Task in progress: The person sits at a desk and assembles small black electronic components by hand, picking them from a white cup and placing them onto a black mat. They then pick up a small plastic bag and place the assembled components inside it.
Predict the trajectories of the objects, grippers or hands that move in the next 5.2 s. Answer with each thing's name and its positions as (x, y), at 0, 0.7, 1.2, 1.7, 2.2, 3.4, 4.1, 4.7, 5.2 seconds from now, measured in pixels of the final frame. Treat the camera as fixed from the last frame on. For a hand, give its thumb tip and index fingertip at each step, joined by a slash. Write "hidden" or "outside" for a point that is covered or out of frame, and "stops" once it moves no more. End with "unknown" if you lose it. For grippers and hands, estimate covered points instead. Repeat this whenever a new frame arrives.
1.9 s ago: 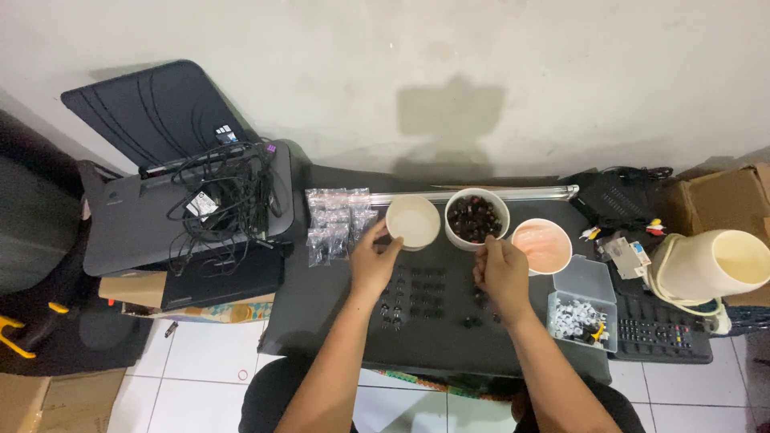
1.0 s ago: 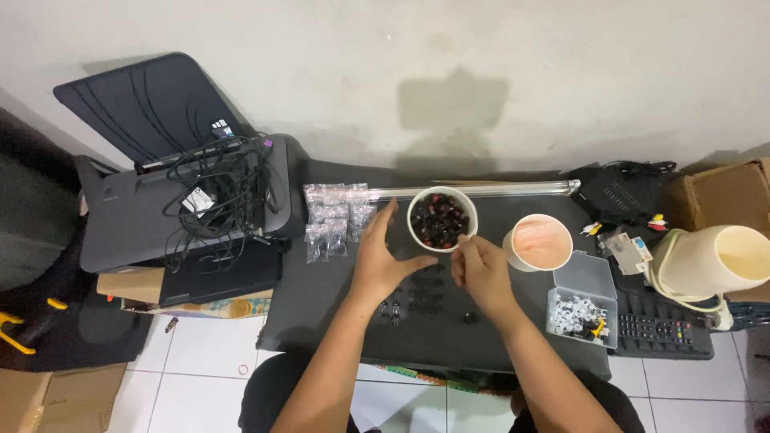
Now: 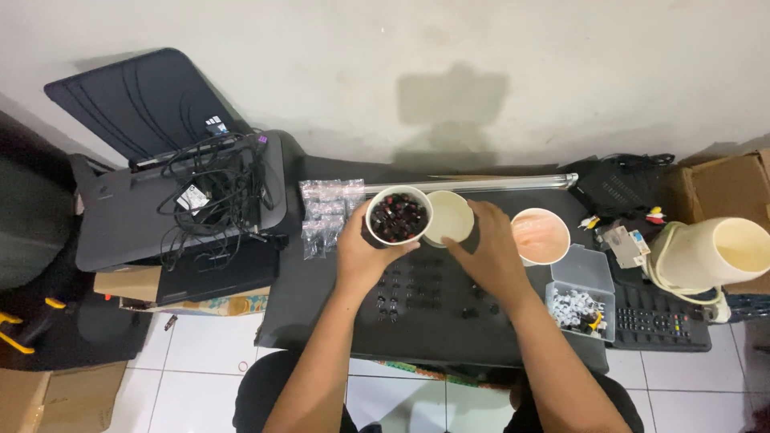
empty white paper cup: (448, 219) (467, 209) (477, 211) stops
pile of small black switches: (480, 297) (480, 297) (480, 297) (485, 280) hidden (511, 295) stops
left hand: (423, 246)/(380, 201) (420, 245)/(380, 208) (430, 238)/(379, 201) (398, 255)/(364, 222) (388, 255)/(383, 239) (409, 265)/(407, 259) (412, 273)/(414, 270) (433, 272)/(434, 263) (431, 267)/(432, 264)
right hand: (444, 241)/(469, 203) (459, 235)/(465, 232) (471, 241)/(476, 237) (465, 314)/(470, 317) (460, 288)/(467, 266) (515, 272)/(517, 270) (488, 288)/(490, 282) (448, 273)/(445, 263) (446, 276)/(437, 264)

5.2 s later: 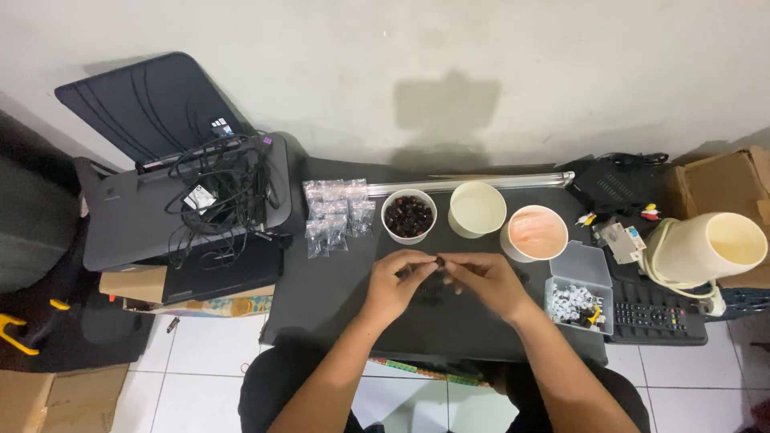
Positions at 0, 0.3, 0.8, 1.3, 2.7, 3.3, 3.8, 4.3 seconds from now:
small black switch: (439, 261) (439, 259) (437, 260) (438, 263) (431, 269) (436, 264) (421, 288) (414, 314)
left hand: (434, 261)/(435, 258) (436, 263)/(436, 257) (432, 264)/(434, 259) (433, 267)/(437, 262) (438, 271)/(426, 266) (434, 263)/(439, 266) (417, 284)/(413, 280) (399, 287)/(396, 286)
right hand: (448, 269)/(440, 259) (448, 269)/(444, 254) (443, 264)/(442, 256) (441, 267)/(439, 261) (435, 273)/(433, 270) (441, 272)/(437, 258) (428, 295)/(421, 287) (419, 314)/(416, 312)

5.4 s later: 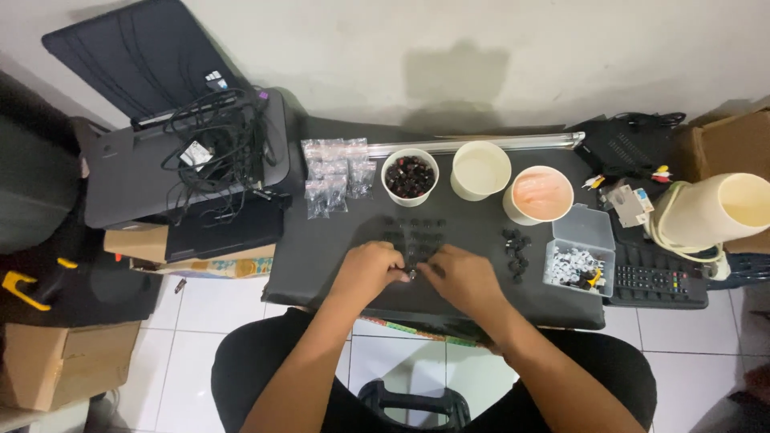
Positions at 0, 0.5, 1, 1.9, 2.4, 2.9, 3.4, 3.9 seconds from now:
small black switch: hidden hidden (483, 224) (457, 217) (442, 220) (437, 219) (438, 228) (440, 228)
left hand: (399, 276)/(400, 271) (420, 245)/(420, 246) (424, 236)/(422, 237) (415, 214)/(415, 210) (432, 219)/(434, 218) (435, 227)/(429, 222) (436, 226)/(435, 225) (434, 233)/(433, 228)
right hand: (424, 266)/(432, 268) (507, 246)/(521, 244) (484, 223)/(491, 229) (458, 227)/(452, 211) (451, 228)/(453, 206) (440, 238)/(444, 218) (444, 234)/(441, 223) (445, 236)/(448, 228)

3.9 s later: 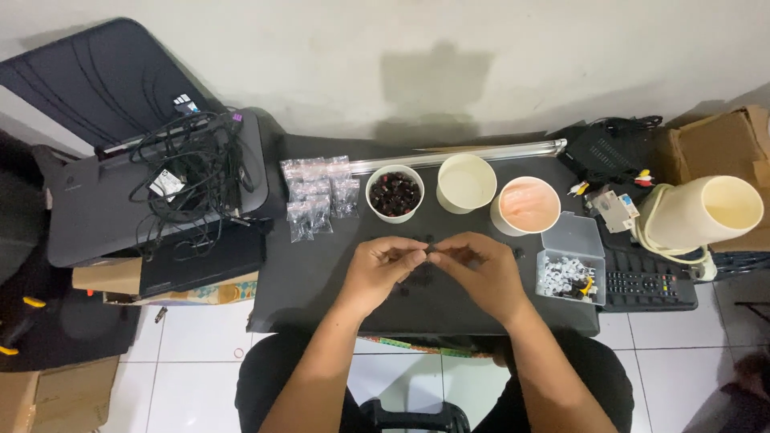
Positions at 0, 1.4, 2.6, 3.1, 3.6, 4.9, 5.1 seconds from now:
small black switch: (430, 249) (427, 260) (429, 248) (422, 282) (415, 290) (410, 291) (404, 292)
left hand: (423, 254)/(422, 248) (425, 254)/(420, 252) (414, 238)/(429, 249) (357, 228)/(395, 242) (352, 236)/(390, 253) (399, 300)/(400, 292) (401, 299)/(400, 290)
right hand: (435, 257)/(438, 248) (430, 259)/(428, 266) (433, 257)/(435, 245) (426, 285)/(423, 279) (420, 293)/(420, 288) (425, 299)/(421, 293) (442, 285)/(439, 277)

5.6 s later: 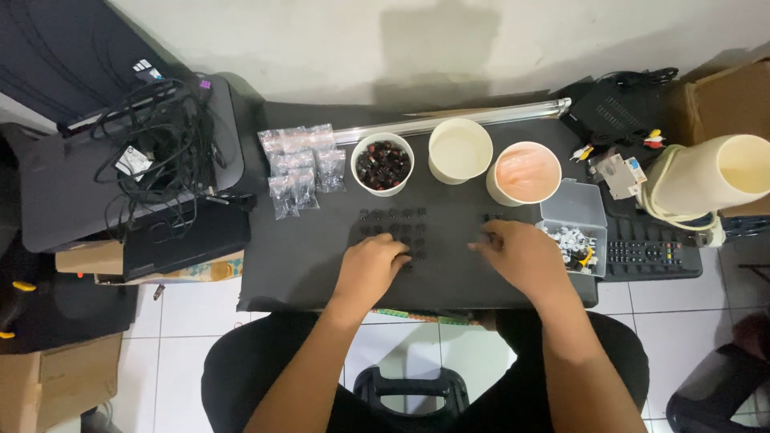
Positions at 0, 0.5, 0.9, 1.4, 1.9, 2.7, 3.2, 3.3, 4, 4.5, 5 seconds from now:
small black switch: hidden hidden hidden hidden (505, 260) (489, 251) (431, 244) (430, 241) (428, 234) (425, 244) (427, 249)
left hand: (405, 259)/(405, 254) (403, 262)/(403, 257) (393, 256)/(394, 248) (384, 242)/(382, 233) (367, 235)/(362, 226) (379, 245)/(377, 239) (420, 249)/(423, 237) (418, 247)/(423, 236) (424, 240)/(423, 230) (420, 237)/(415, 210) (424, 251)/(416, 209)
right hand: (480, 248)/(483, 233) (479, 245)/(486, 229) (513, 257)/(509, 247) (502, 264)/(511, 258) (505, 269)/(509, 264) (494, 273)/(489, 258) (441, 252)/(445, 230) (438, 250)/(441, 226) (436, 246)/(438, 225) (428, 256)/(427, 235) (427, 258)/(429, 248)

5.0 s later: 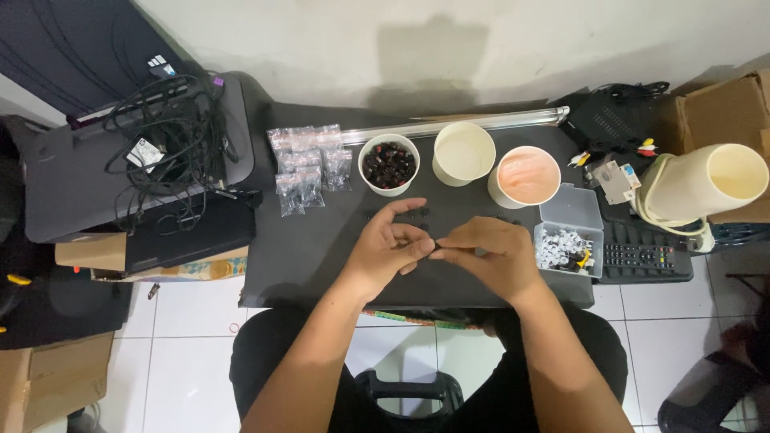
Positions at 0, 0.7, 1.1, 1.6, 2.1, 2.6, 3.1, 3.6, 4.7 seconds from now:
small black switch: (434, 244) (434, 240) (431, 238) (433, 239) (436, 239) (442, 245) (432, 255) (420, 269) hidden
left hand: (432, 246)/(423, 207) (430, 234)/(423, 207) (427, 232)/(421, 213) (427, 235)/(420, 215) (429, 236)/(421, 216) (437, 248)/(426, 222) (432, 257)/(416, 231) (405, 269)/(405, 265) (450, 255)/(448, 254)
right hand: (435, 252)/(437, 242) (435, 249)/(441, 237) (433, 252)/(439, 235) (440, 247)/(434, 237) (443, 245)/(438, 238) (443, 248)/(438, 240) (435, 261)/(429, 250) (428, 272)/(425, 267) (509, 219)/(515, 213)

